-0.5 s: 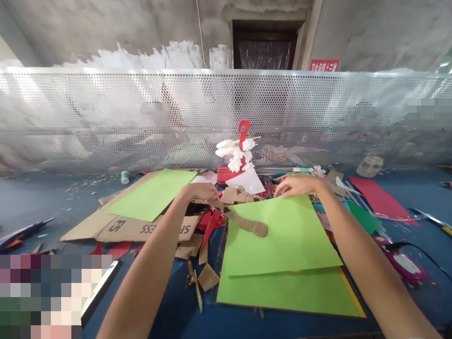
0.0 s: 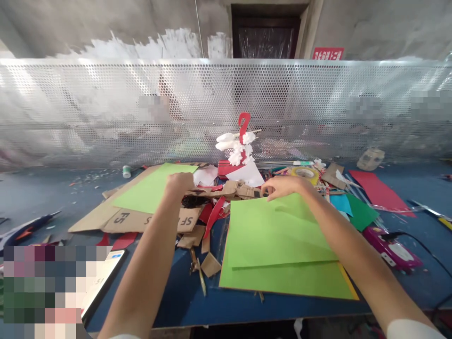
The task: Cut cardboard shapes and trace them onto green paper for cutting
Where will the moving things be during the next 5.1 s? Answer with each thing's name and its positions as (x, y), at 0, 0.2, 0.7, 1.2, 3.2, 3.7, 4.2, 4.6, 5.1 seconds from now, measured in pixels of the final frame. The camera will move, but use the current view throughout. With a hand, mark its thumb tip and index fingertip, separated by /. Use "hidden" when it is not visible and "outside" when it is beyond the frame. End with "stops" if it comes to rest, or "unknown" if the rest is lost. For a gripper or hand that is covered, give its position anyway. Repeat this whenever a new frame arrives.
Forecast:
light green paper sheet: (277, 232) (277, 234) (276, 248) (268, 230) (256, 186) (237, 203) (234, 224) (238, 233) (250, 247)
cardboard template with square base: hidden hidden (243, 191) (245, 127) (225, 187) (209, 190) (211, 207) (217, 219) (224, 230)
yellow and red handled scissors: (284, 235) (284, 235) (284, 235) (284, 235) (284, 235) (284, 235) (298, 242) (328, 221) (307, 218)
left hand: (195, 188)/(194, 185) (227, 190)/(235, 184) (241, 188)/(245, 182) (239, 158)/(234, 150) (228, 190)/(222, 189) (211, 185)/(212, 176) (222, 189)/(226, 182) (232, 194)/(235, 180) (241, 209)/(244, 200)
right hand: (268, 201)/(264, 197) (262, 207)/(259, 201) (264, 204)/(258, 209) (256, 194)/(251, 197) (268, 170)/(268, 168) unknown

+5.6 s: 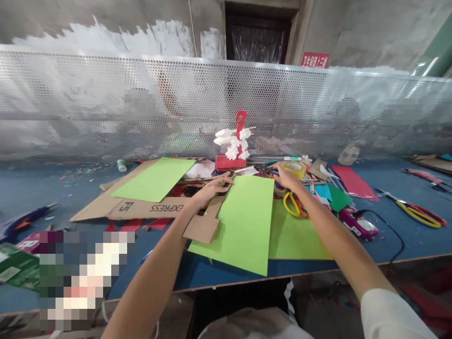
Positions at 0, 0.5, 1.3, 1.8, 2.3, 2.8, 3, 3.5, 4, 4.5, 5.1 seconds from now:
light green paper sheet: (241, 222) (248, 241) (249, 242) (249, 244) (248, 243) (253, 253) (254, 255) (258, 246) (259, 242) (264, 243) (267, 244)
cardboard template with square base: (211, 209) (224, 222) (225, 222) (224, 223) (225, 224) (227, 229) (228, 230) (234, 226) (234, 226) (242, 233) (244, 233)
yellow and red handled scissors: (293, 202) (293, 202) (293, 202) (293, 202) (293, 202) (296, 196) (299, 193) (295, 176) (303, 182) (286, 192) (260, 195)
blue hot glue gun: (274, 169) (279, 162) (290, 138) (274, 164) stops
long cardboard scrap: hidden hidden (270, 183) (270, 183) (270, 183) (271, 182) (271, 182) (267, 174) (267, 177) (259, 173) hidden
left hand: (230, 189)/(233, 183) (243, 204)/(247, 198) (243, 204)/(247, 198) (242, 203)/(247, 198) (242, 204)/(248, 198) (248, 210)/(254, 203) (250, 211)/(255, 204) (250, 205)/(254, 199) (248, 204)/(251, 199) (250, 206)/(247, 203) (249, 207)/(246, 203)
right hand: (274, 176)/(273, 168) (279, 163)/(280, 157) (289, 147)/(294, 136) (280, 165)/(280, 157) (298, 184)/(304, 175) (293, 182)/(303, 174) (300, 174)/(307, 166) (286, 158)/(284, 153) (289, 165)/(290, 169) (265, 172)/(272, 177) (242, 185)/(244, 182)

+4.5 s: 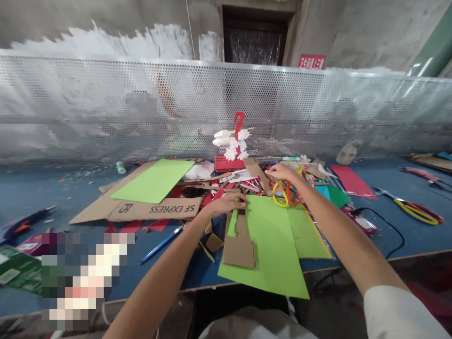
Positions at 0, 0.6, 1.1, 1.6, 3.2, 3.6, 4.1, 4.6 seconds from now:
light green paper sheet: (263, 243) (266, 243) (266, 242) (265, 242) (251, 248) (254, 251) (256, 252) (259, 240)
cardboard template with square base: (242, 233) (243, 233) (243, 232) (242, 231) (230, 236) (233, 238) (234, 237) (239, 234)
yellow and red handled scissors: (285, 191) (258, 194) (261, 193) (265, 189) (257, 190) (260, 190) (256, 184) (252, 178)
red ornament with white paper flowers: (234, 144) (234, 144) (234, 144) (234, 144) (234, 144) (234, 144) (234, 144) (239, 163)
right hand: (264, 172)/(271, 177) (241, 185)/(243, 182) (242, 182)/(243, 179) (248, 177)/(252, 170) (249, 184)/(256, 176) (250, 181)/(256, 172) unknown

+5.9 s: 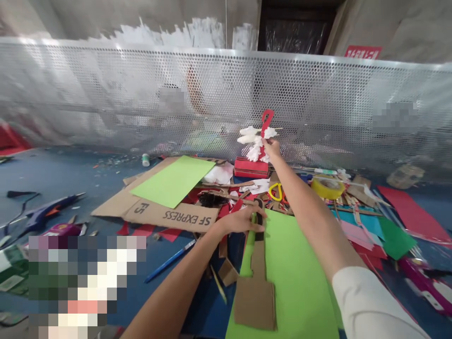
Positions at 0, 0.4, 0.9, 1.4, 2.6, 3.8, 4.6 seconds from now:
light green paper sheet: (288, 275) (287, 282) (304, 279) (296, 261) (307, 259) (315, 262) (293, 248)
cardboard template with square base: (258, 267) (259, 263) (267, 261) (262, 252) (285, 253) (304, 269) (275, 247)
pack of green and yellow paper: (367, 331) (367, 331) (367, 331) (367, 331) (367, 331) (288, 306) (263, 248)
left hand: (266, 232)/(265, 219) (268, 230)/(266, 218) (271, 227)/(271, 202) (265, 217)/(265, 192) (257, 227)/(263, 208) (260, 234)/(255, 203) (255, 197)/(255, 186)
right hand: (263, 139)/(262, 141) (274, 157)/(273, 149) (260, 192)/(260, 198) (270, 194)/(265, 197) (258, 201)/(261, 197) (273, 207)/(266, 201) (262, 195)/(259, 191)

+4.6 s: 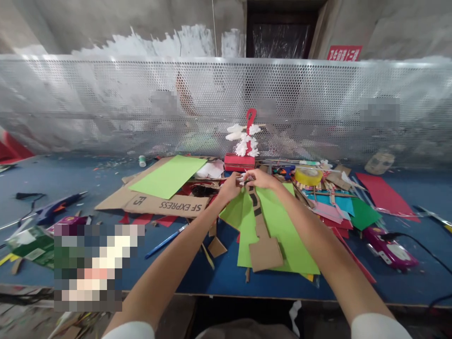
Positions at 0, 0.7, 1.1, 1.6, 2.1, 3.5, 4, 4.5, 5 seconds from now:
light green paper sheet: (275, 228) (274, 235) (271, 228) (277, 231) (270, 233) (275, 217) stops
cardboard template with square base: (261, 229) (258, 235) (258, 231) (265, 236) (257, 234) (256, 230) (257, 228) (254, 234) (253, 234)
pack of green and yellow paper: (237, 215) (294, 256) stops
left hand: (242, 187)/(242, 177) (249, 204)/(252, 195) (250, 205)/(251, 196) (256, 210)/(257, 196) (250, 206)/(254, 197) (249, 207)/(249, 195) (249, 207)/(252, 201) (259, 222)/(254, 199) (258, 223)/(253, 198)
right hand: (248, 185)/(245, 181) (257, 186)/(250, 185) (254, 180)/(247, 181) (251, 187)/(249, 182) (251, 190)/(255, 183) (248, 187)/(249, 183) stops

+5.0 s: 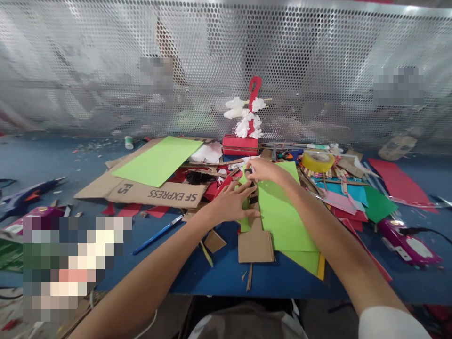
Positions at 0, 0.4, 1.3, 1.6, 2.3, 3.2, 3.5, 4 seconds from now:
light green paper sheet: (279, 207) (280, 206) (277, 199) (277, 199) (277, 199) (279, 204) (277, 202) (280, 198)
cardboard template with square base: (255, 224) (255, 223) (254, 219) (255, 219) (254, 219) (256, 221) (255, 218) (257, 215)
pink pen: hidden hidden (258, 215) (254, 214) (255, 213) (278, 213) (277, 209) (273, 197)
left hand: (261, 214)/(256, 186) (262, 215)/(257, 187) (251, 216)/(257, 189) (244, 211)/(257, 189) (251, 211)/(258, 190) (258, 212)/(257, 188) (258, 209)/(257, 185) (258, 206)/(258, 184)
right hand: (250, 175)/(247, 169) (250, 176)/(247, 171) (247, 227)/(243, 230) (245, 226)/(247, 229) (248, 225)/(251, 229) (273, 220)/(265, 207) (273, 216)/(267, 204) (263, 200)/(260, 207)

